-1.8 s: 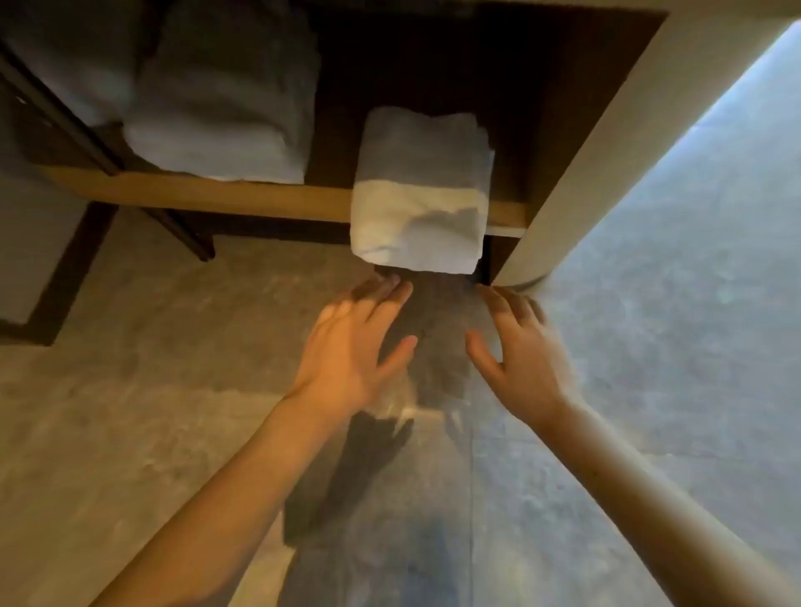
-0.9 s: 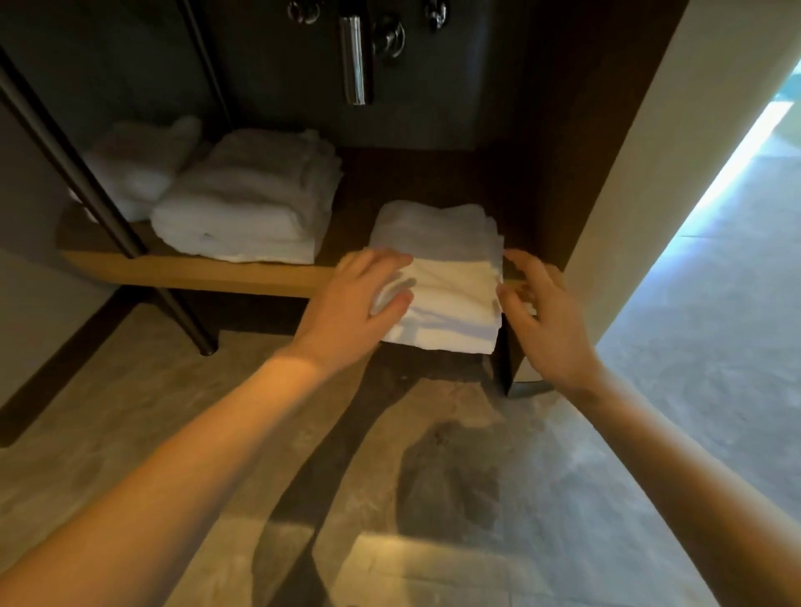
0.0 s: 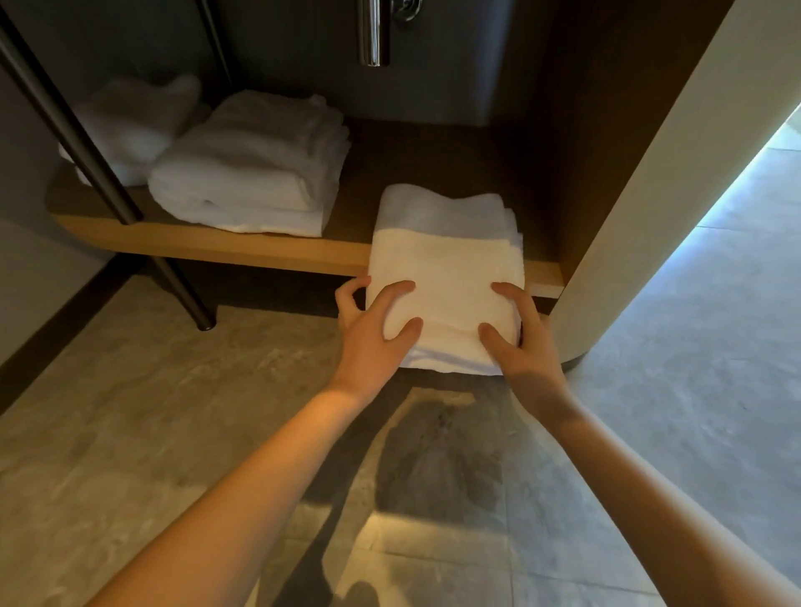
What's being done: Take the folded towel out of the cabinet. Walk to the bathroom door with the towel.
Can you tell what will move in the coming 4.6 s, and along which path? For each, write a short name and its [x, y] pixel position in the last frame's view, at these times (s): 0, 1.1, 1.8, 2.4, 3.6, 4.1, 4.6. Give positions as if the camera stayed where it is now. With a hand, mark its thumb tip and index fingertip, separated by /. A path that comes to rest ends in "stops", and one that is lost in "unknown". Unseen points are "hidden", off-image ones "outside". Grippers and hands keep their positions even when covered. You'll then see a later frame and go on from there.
white towel: [447, 278] [517, 307] hidden hidden hidden hidden hidden
left hand: [418, 319]/[415, 290] [425, 456]/[375, 319] unknown
right hand: [481, 320]/[495, 287] [572, 432]/[583, 281] unknown

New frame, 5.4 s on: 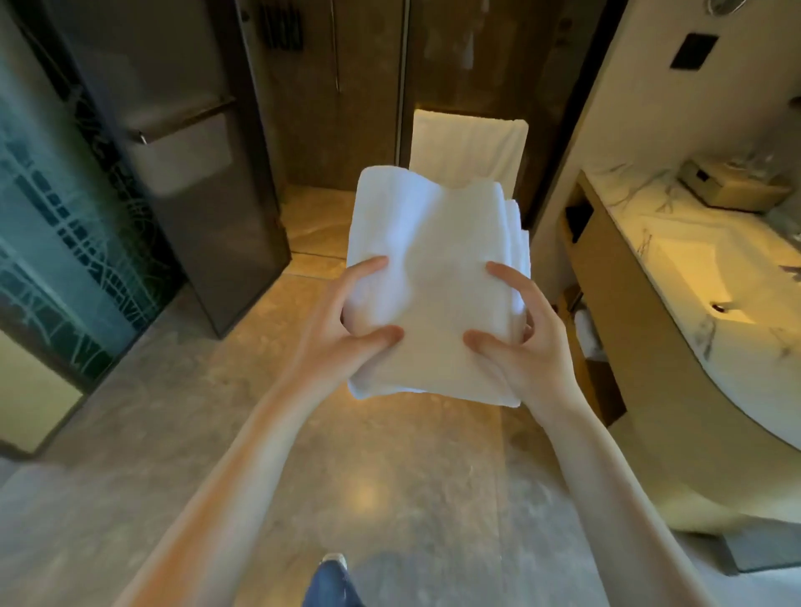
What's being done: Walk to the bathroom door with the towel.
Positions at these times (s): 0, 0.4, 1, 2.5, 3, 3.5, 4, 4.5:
white towel: [437, 288] [427, 481] [207, 561] [252, 210] [275, 166] [301, 130] [328, 181] [345, 280]
left hand: [401, 328]/[386, 260] [387, 543]/[359, 462] outside/[119, 548] [228, 231]/[224, 193] [257, 183]/[255, 154] [285, 145]/[287, 123] [311, 195]/[314, 176] [333, 289]/[336, 274]
right hand: [468, 334]/[491, 268] [471, 530]/[487, 455] [273, 606]/[270, 511] [273, 236]/[281, 197] [291, 187]/[297, 157] [311, 143]/[318, 122] [338, 193]/[342, 177] [351, 287]/[354, 275]

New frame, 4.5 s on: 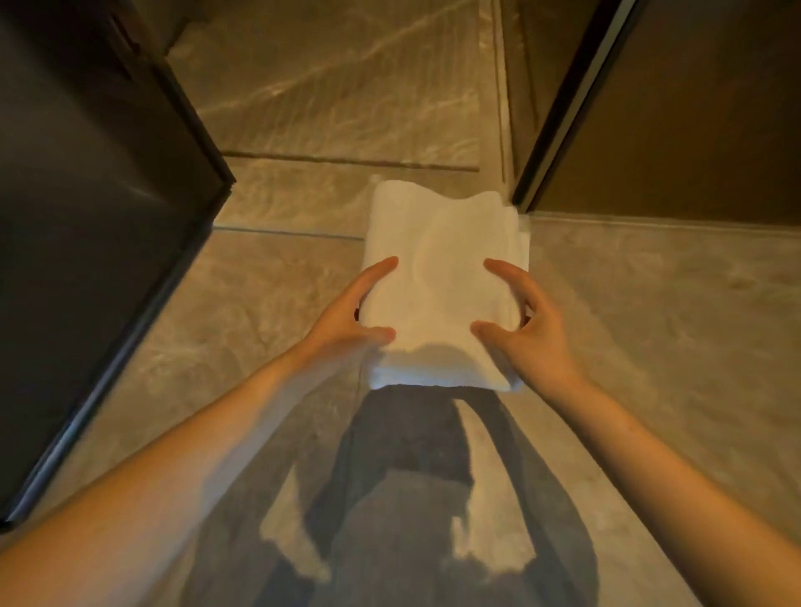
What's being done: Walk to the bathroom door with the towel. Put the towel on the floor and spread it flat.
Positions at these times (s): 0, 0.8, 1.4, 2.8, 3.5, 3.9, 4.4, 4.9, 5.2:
white towel: [444, 288] [431, 340] [433, 338] [431, 352] [420, 361] [418, 360] [417, 361] [376, 355] [378, 360]
left hand: [395, 335]/[397, 261] [427, 333]/[426, 299] [426, 336]/[424, 302] [455, 396]/[462, 363] [367, 344]/[375, 340] [364, 349]/[370, 347] [365, 348]/[377, 328] [293, 386]/[285, 365] [337, 370]/[335, 341]
right hand: [475, 322]/[485, 263] [439, 328]/[447, 299] [440, 333]/[447, 304] [492, 386]/[498, 359] [458, 401]/[468, 357] [428, 402]/[432, 356] [427, 400]/[431, 355] [426, 403]/[431, 357] [420, 379]/[425, 343]

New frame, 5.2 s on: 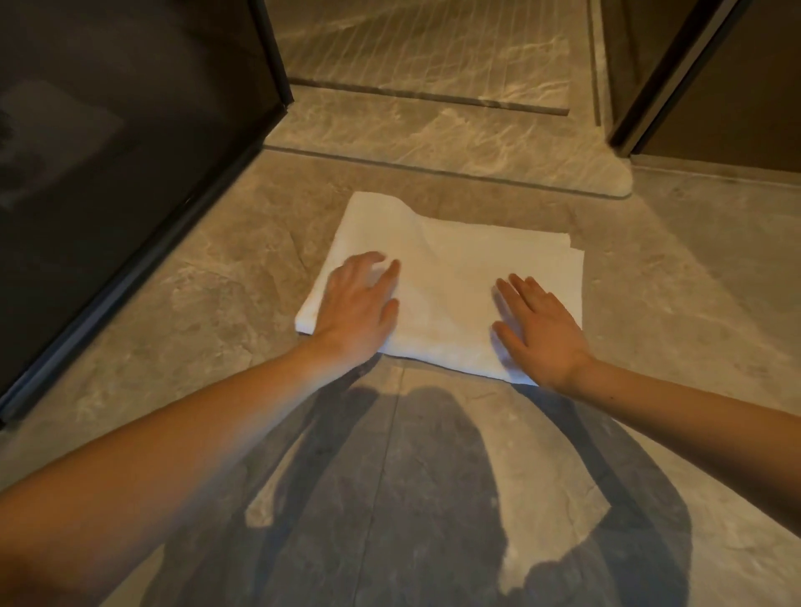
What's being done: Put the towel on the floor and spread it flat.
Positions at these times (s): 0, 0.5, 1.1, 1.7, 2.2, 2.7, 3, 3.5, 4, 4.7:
white towel: [446, 290] [446, 290] [446, 293] [444, 295] [439, 295] [442, 294] [445, 297] [449, 297] [445, 329] [452, 330]
left hand: [395, 294]/[394, 261] [439, 289]/[441, 256] [426, 233]/[428, 211] [422, 231]/[421, 222] [417, 230]/[417, 223] [402, 244]/[396, 231] [402, 270]/[387, 250] [410, 294]/[407, 268] [400, 424]/[397, 407] [442, 345]/[431, 295]
right hand: [497, 320]/[504, 279] [473, 291]/[479, 257] [473, 290]/[479, 257] [473, 290]/[479, 258] [473, 280]/[487, 245] [484, 259]/[470, 230] [493, 291]/[496, 248] [496, 316]/[501, 274] [502, 434]/[521, 418] [486, 309]/[469, 274]

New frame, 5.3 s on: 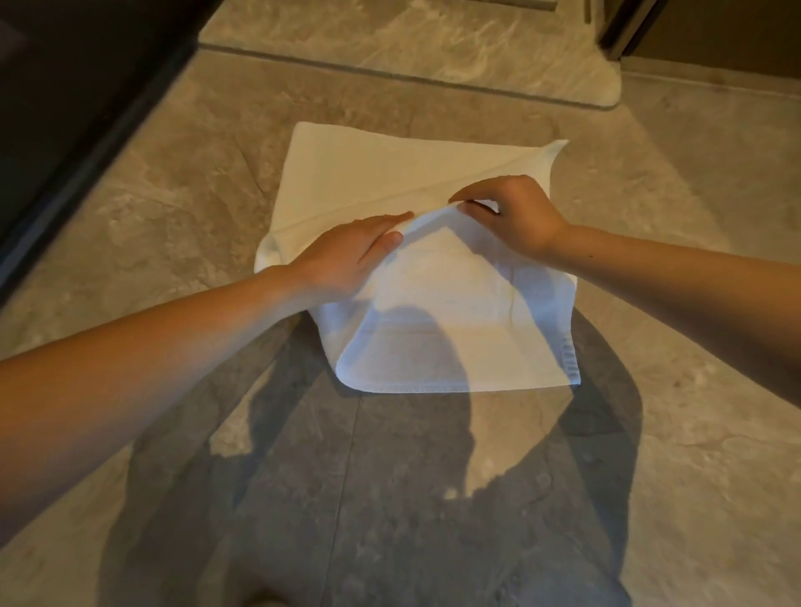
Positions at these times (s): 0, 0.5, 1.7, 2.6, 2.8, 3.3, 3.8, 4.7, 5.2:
white towel: [422, 257] [420, 265] [438, 171] [437, 179] [437, 179] [434, 175] [435, 220] [438, 259] [455, 249]
left hand: [396, 231]/[411, 212] [366, 401]/[375, 358] [378, 261]/[396, 236] [382, 290]/[392, 247] [381, 283]/[392, 247] [375, 268]/[387, 257] [331, 328]/[347, 312] [416, 229]/[416, 183] [441, 219]/[437, 172]
right hand: [463, 201]/[454, 195] [483, 382]/[468, 350] [505, 251]/[498, 241] [500, 271]/[494, 246] [499, 270]/[493, 247] [510, 257]/[504, 247] [537, 338]/[523, 317] [472, 222]/[483, 192] [494, 212]/[507, 171]

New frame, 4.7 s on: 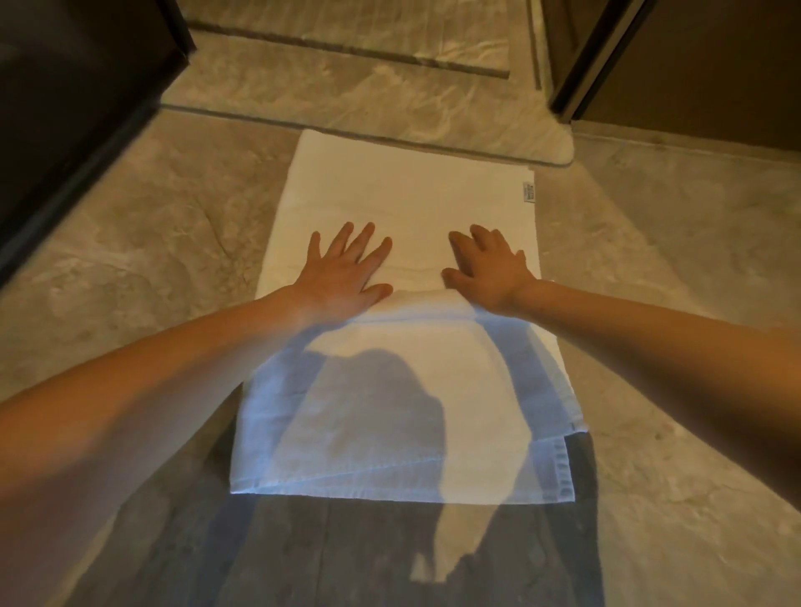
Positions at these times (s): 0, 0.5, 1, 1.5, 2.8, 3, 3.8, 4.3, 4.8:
white towel: [413, 313] [430, 302] [456, 308] [458, 304] [475, 317] [474, 317] [445, 339] [335, 263] [331, 277]
left hand: [389, 284]/[388, 238] [414, 274]/[408, 227] [446, 274]/[440, 230] [515, 318]/[527, 282] [563, 266]/[589, 252] [535, 257]/[572, 229] [255, 161]/[295, 71] [17, 164]/[39, 72] [70, 226]/[80, 191]
right hand: [446, 275]/[454, 245] [467, 265]/[477, 224] [502, 266]/[509, 229] [598, 315]/[603, 320] [603, 334]/[568, 303] [590, 326]/[540, 299] [294, 272]/[248, 212] [66, 284]/[13, 224] [119, 320]/[115, 276]

